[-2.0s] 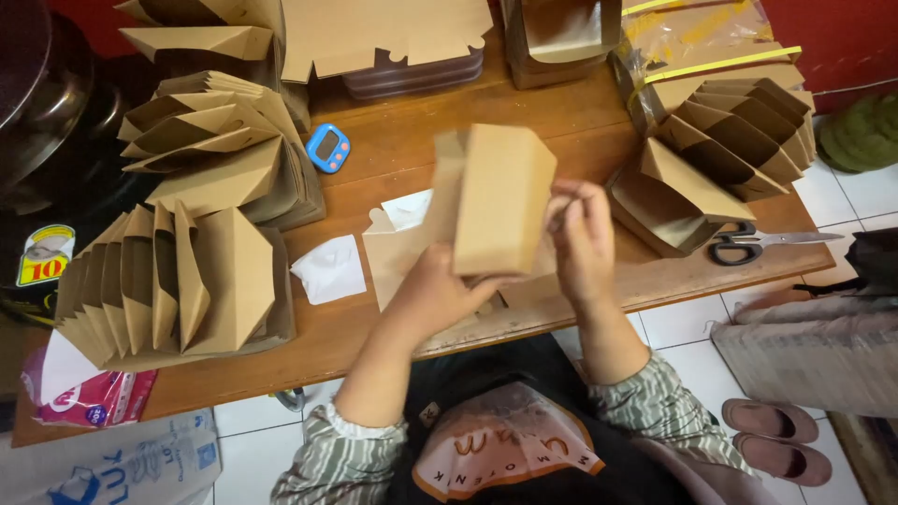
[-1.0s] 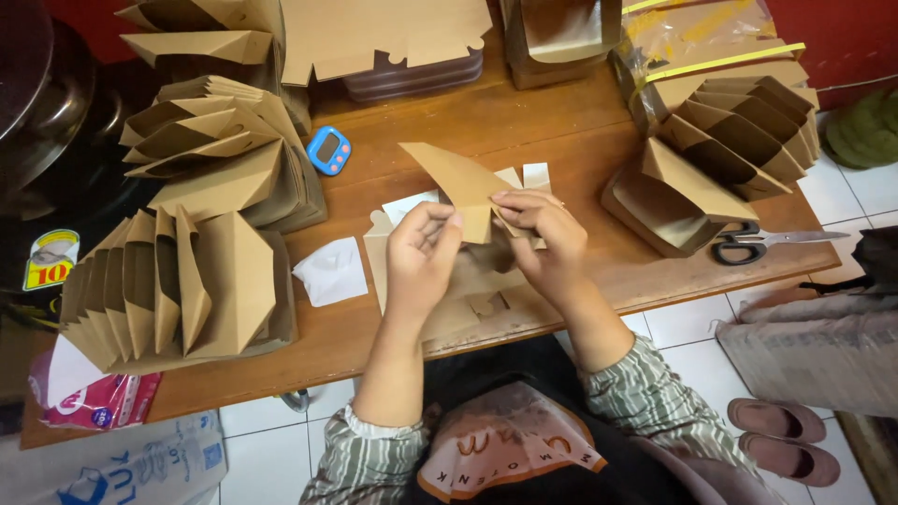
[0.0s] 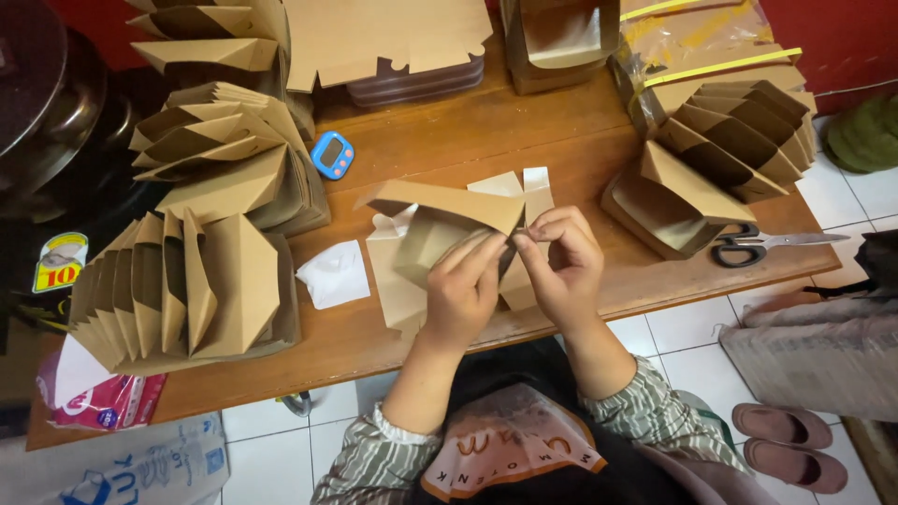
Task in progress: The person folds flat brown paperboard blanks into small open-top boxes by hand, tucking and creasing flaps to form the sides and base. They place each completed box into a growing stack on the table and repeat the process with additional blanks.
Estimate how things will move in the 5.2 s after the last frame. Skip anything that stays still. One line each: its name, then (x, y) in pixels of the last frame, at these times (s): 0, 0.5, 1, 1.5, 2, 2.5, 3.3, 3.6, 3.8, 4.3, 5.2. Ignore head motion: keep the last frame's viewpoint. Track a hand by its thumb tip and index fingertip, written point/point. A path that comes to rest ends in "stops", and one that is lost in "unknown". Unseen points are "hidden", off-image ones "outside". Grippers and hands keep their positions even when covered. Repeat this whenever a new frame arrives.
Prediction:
brown paperboard box: (449, 231) (447, 250) (423, 245) (425, 236) (444, 221) (480, 231) (494, 187) (475, 189) (436, 196) (422, 235) (422, 224)
left hand: (501, 248)/(510, 234) (492, 258)/(498, 251) (478, 261)/(478, 257) (475, 263)/(474, 261) (482, 267)/(485, 249) (446, 263)/(445, 254) (453, 217)/(433, 168) (467, 239)/(458, 242) (483, 244)/(478, 240) (475, 237)/(476, 231) (476, 244)/(474, 239)
right hand: (515, 233)/(529, 244) (497, 250)/(511, 256) (490, 259)/(493, 254) (488, 265)/(492, 263) (488, 259)/(498, 261) (539, 217)/(535, 187) (496, 227)/(493, 230) (496, 242)/(501, 236) (499, 223)/(491, 207) (489, 233)/(494, 236) (481, 236)/(488, 239)

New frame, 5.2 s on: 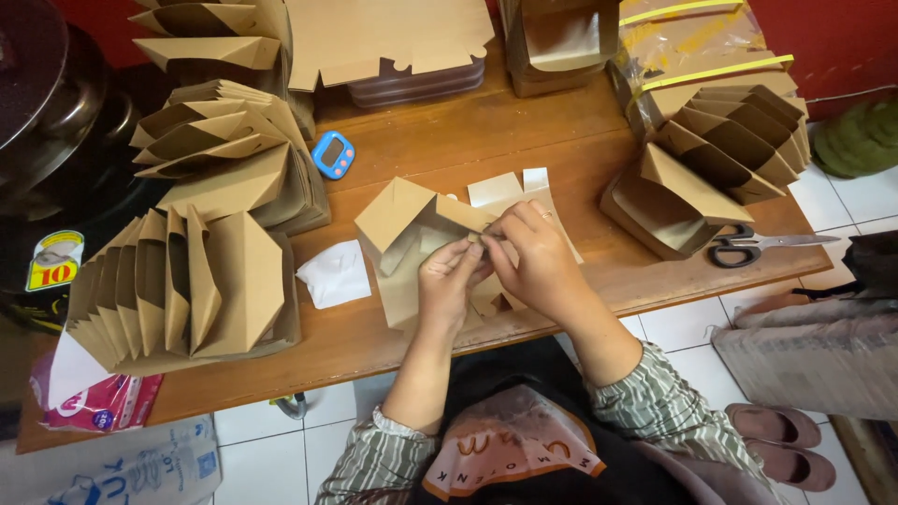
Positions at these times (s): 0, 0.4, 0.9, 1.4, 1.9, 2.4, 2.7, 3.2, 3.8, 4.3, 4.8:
brown paperboard box: (425, 224) (428, 220) (429, 229) (431, 233) (432, 247) (431, 241) (428, 239) (446, 197) (489, 231) (483, 235) (476, 262)
left hand: (478, 245)/(476, 240) (481, 248)/(480, 245) (476, 249)/(469, 240) (472, 251)/(469, 240) (472, 246)/(476, 232) (465, 244)/(472, 235) (454, 246)/(458, 238) (434, 229)/(443, 231) (415, 236)/(428, 231) (441, 250)/(365, 190) (411, 240)/(421, 182)
right hand: (486, 236)/(492, 239) (485, 238)/(492, 241) (485, 244)/(487, 244) (475, 245)/(482, 250) (485, 229)/(488, 235) (478, 239)/(485, 246) (472, 242)/(475, 242) (466, 273)/(450, 256) (521, 237)/(526, 185) (536, 212)/(533, 192) (534, 213)/(511, 160)

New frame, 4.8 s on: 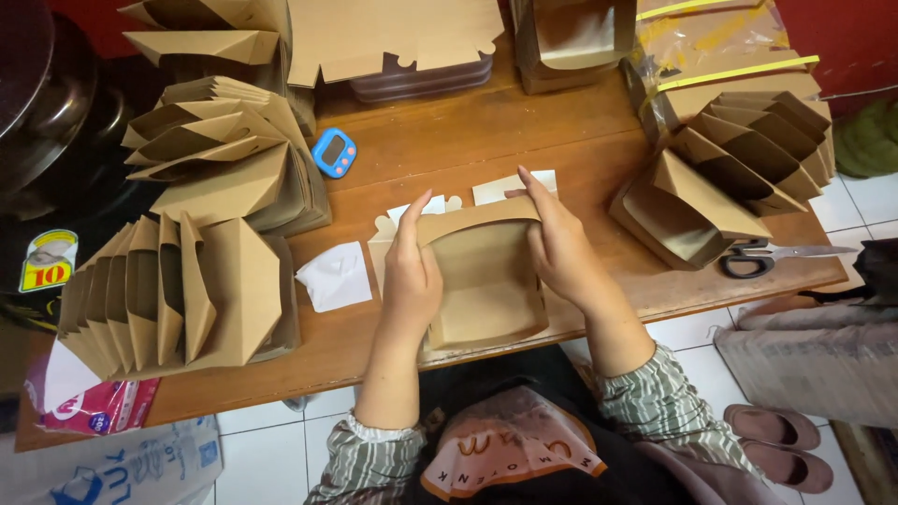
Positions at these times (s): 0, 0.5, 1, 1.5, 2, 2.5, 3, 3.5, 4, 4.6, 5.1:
brown paperboard box: (483, 275) (490, 283) (489, 300) (505, 300) (502, 301) (498, 302) (494, 306) (500, 314) (499, 312) (490, 289) (490, 257)
left hand: (415, 251)/(427, 191) (411, 238)/(422, 187) (442, 234)/(449, 225) (467, 237)/(462, 247) (464, 240)/(450, 260) (445, 233)/(451, 259) (451, 228)/(460, 240) (458, 238)/(464, 253) (466, 235)/(474, 241) (441, 227)/(446, 220) (436, 238)/(439, 224)
right hand: (544, 225)/(522, 170) (556, 213)/(525, 173) (524, 224)/(512, 201) (516, 227)/(524, 202) (514, 231)/(523, 239) (519, 216)/(517, 234) (527, 223)/(521, 239) (522, 225)/(514, 236) (520, 230)/(514, 241) (514, 238)/(506, 242) (547, 217)/(533, 224)

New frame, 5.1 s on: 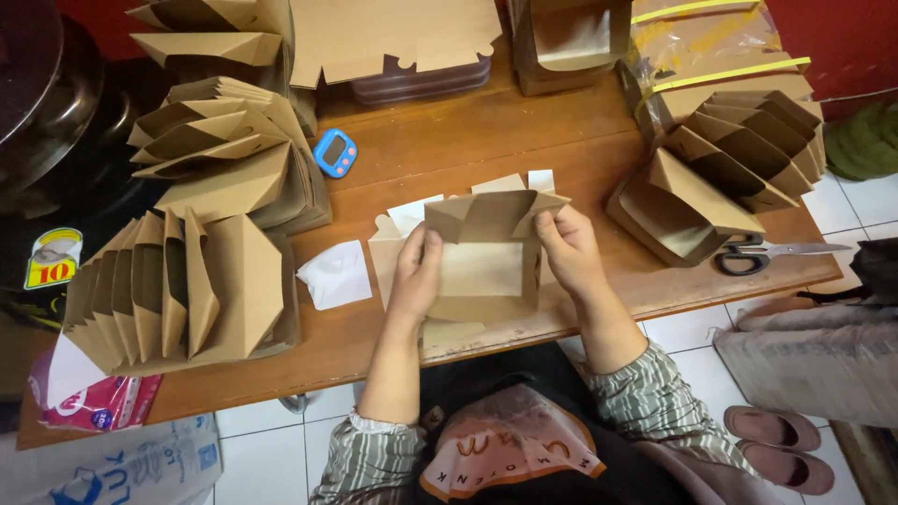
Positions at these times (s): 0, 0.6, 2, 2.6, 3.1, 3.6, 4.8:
brown paperboard box: (487, 252) (483, 249) (616, 235) (594, 248) hidden hidden hidden
brown paperboard box blank: (393, 252) (393, 252) (393, 252) (393, 252) (393, 252) (393, 252) (461, 249)
stack of nested brown boxes: (714, 175) (714, 175) (793, 165) (704, 184) (704, 199) (680, 187) (688, 166)
left hand: (434, 234)/(437, 220) (443, 235)/(456, 252) (594, 185)/(597, 179) (595, 190)/(606, 187) (627, 163)/(625, 175) (588, 201)/(580, 181) (484, 247)/(490, 208)
right hand: (542, 212)/(528, 220) (522, 212)/(514, 190) (734, 266)/(713, 249) (676, 275)/(663, 263) (658, 278)/(644, 269) (620, 263)/(629, 266) (498, 340)/(487, 277)

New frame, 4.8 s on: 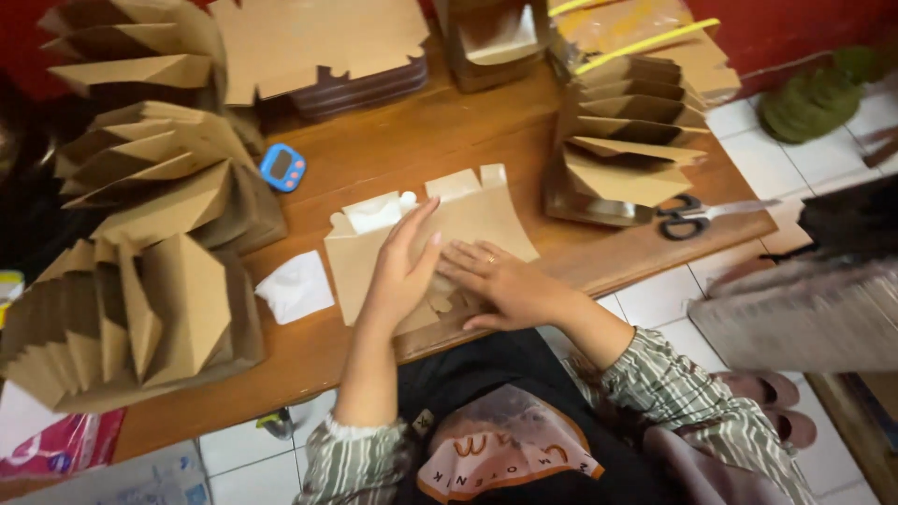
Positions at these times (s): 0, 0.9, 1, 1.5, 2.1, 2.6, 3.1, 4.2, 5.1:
brown paperboard box blank: (432, 252) (411, 237) (400, 222) (375, 195) (382, 168) (374, 198) (386, 231) (385, 216) (430, 209)
left hand: (435, 239)/(436, 201) (407, 268)/(412, 267) (384, 244)/(395, 244) (380, 229)/(377, 218) (405, 233)/(391, 207) (413, 238)/(402, 220) (439, 246)/(420, 227) (437, 240)/(438, 240) (433, 271)/(426, 251)
right hand: (460, 328)/(443, 269) (444, 262)/(436, 248) (440, 270)/(429, 254) (404, 314)/(389, 263) (441, 304)/(427, 284) (432, 293)/(434, 275) (439, 241)/(459, 239) (443, 240)/(457, 238) (451, 232)/(448, 194)

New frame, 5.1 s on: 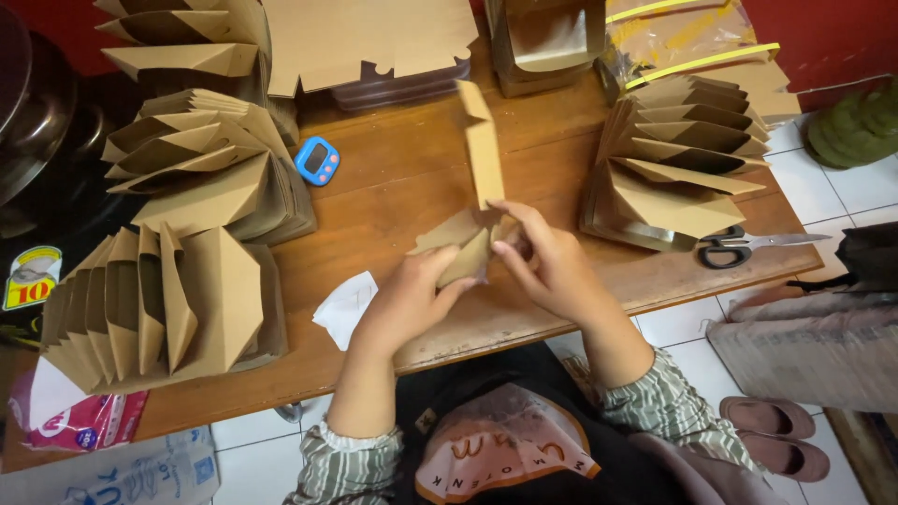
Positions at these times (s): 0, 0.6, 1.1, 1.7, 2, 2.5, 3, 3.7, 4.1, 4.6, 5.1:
brown paperboard box blank: (470, 217) (441, 214) (409, 222) (421, 214) (429, 207) (418, 210) (399, 196) (464, 232) (436, 243) (428, 256) (430, 273)
left hand: (471, 283)/(464, 262) (442, 266)/(442, 258) (435, 262)/(432, 253) (439, 261)/(440, 253) (442, 259)/(444, 249) (434, 251)/(438, 240) (439, 247)/(423, 216) (416, 270)/(412, 245) (455, 277)/(450, 251) (458, 263)/(444, 280) (463, 271)/(469, 251)
right hand: (495, 248)/(496, 208) (478, 255)/(464, 236) (467, 273)/(452, 255) (471, 279)/(472, 256) (469, 268)/(476, 251) (448, 259)/(457, 238) (445, 269)/(454, 214) (489, 225)/(498, 219) (483, 240)/(476, 230) (505, 245)/(512, 238) (488, 264)/(471, 254)

